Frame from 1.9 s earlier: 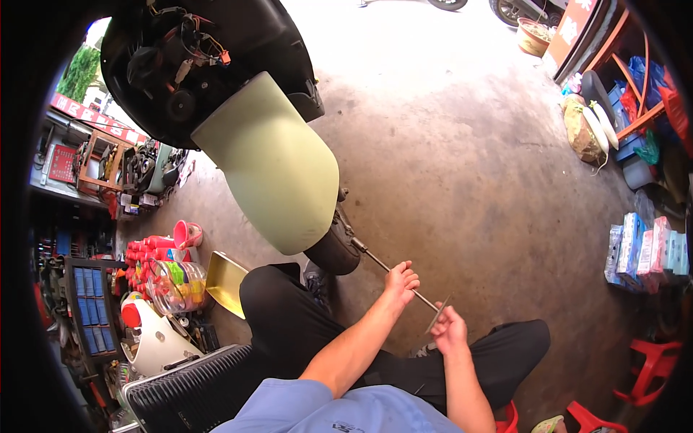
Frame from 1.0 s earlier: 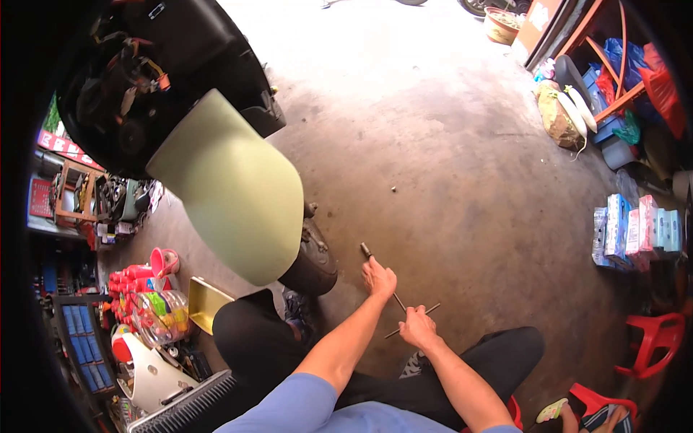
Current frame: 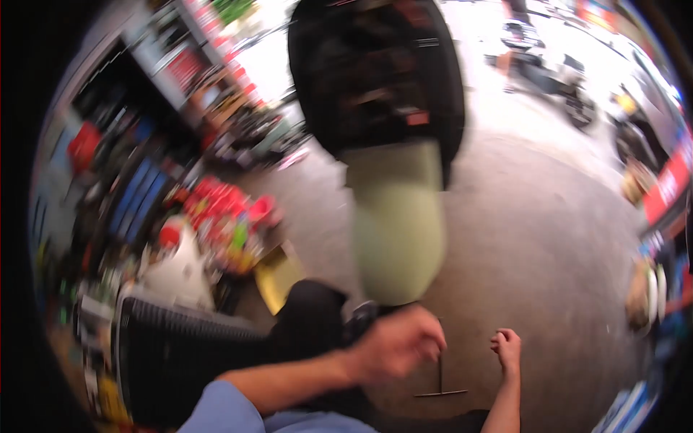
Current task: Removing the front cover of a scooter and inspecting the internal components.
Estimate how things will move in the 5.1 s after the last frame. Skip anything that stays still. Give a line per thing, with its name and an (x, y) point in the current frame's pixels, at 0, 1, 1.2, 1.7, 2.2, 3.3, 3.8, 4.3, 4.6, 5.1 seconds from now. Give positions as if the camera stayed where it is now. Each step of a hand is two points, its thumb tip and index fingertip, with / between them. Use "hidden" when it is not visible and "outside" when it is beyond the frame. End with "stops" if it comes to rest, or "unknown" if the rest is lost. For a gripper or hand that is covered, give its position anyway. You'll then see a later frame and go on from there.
tire wrapped in black plastic: hidden (485, 25) (485, 25) (485, 25) (485, 25) (485, 25) (527, 73) (534, 1) outside outside
left hand: (425, 338)/(431, 334) (294, 299)/(296, 300) (287, 303)/(290, 306) (419, 316)/(417, 322) (530, 126)/(526, 132) (536, 93)/(537, 94) (545, 95)/(545, 95) (561, 57)/(545, 58) (575, 45)/(567, 60) (577, 37)/(563, 39)
right hand: (499, 334)/(497, 330) (506, 386)/(506, 380) outside (606, 379)/(597, 380) (645, 290)/(638, 295) (530, 133)/(532, 125) (531, 103)/(533, 106) (562, 57)/(556, 63) (569, 49)/(562, 54) (568, 35)/(567, 47)

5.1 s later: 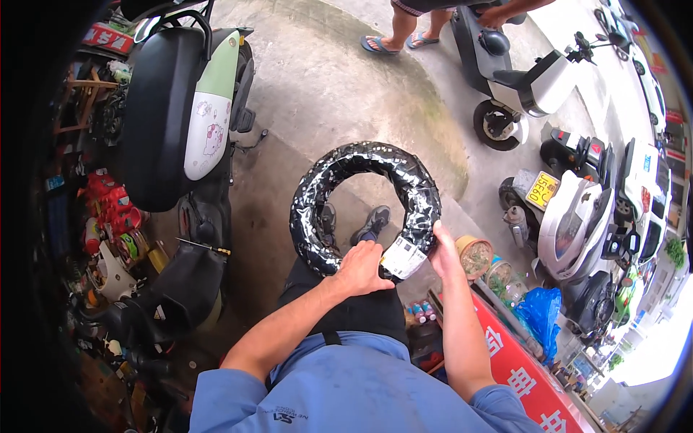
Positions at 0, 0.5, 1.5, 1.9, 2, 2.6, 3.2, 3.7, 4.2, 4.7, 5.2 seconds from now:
tire wrapped in black plastic: (365, 211) (356, 222) (403, 227) (412, 211) (412, 208) (397, 219) (382, 228) (382, 235) (380, 234) (376, 226) (396, 212)
left hand: (391, 283)/(379, 256) (363, 279)/(359, 250) (351, 225)/(351, 227) (347, 236)/(346, 225) (346, 235)/(343, 221) (340, 231)/(335, 217) (332, 228)/(330, 226) (334, 224)/(336, 227) (361, 254)/(335, 231) (358, 276)/(338, 246) (383, 262)/(380, 225)
right hand: (440, 220)/(425, 217) (411, 229)/(402, 229) (430, 253)/(431, 249) (438, 259)/(439, 247) (436, 261)/(436, 247) (426, 262)/(420, 252) (397, 248)/(398, 245) (398, 247)/(403, 253) (397, 244)/(396, 245) (392, 213)/(382, 206) (387, 246)/(387, 218)

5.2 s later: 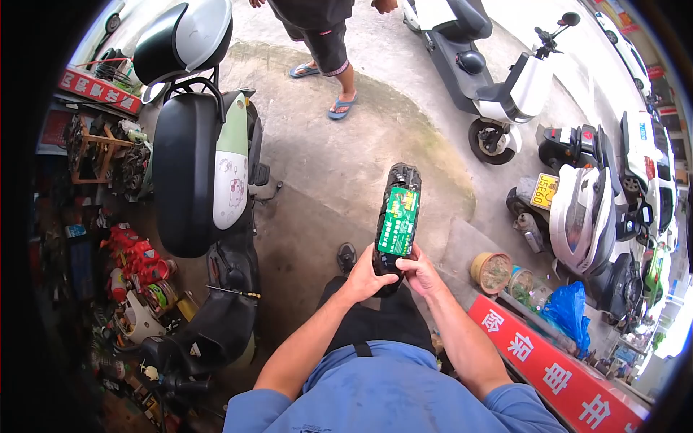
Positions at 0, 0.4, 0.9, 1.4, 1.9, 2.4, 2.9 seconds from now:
tire wrapped in black plastic: (396, 228) (411, 233) (443, 311) (408, 350) hidden hidden hidden
left hand: (397, 279)/(390, 247) (392, 277)/(385, 245) (291, 266)/(288, 255) (389, 235)/(388, 225) (362, 208)/(358, 200) (337, 168)/(335, 170) (399, 48)/(396, 48)
right hand: (399, 264)/(396, 241) (409, 258)/(412, 244) (431, 301)/(430, 301) (398, 327)/(402, 332) (452, 258)/(451, 260) (515, 87)/(519, 89) (537, 34)/(543, 34)

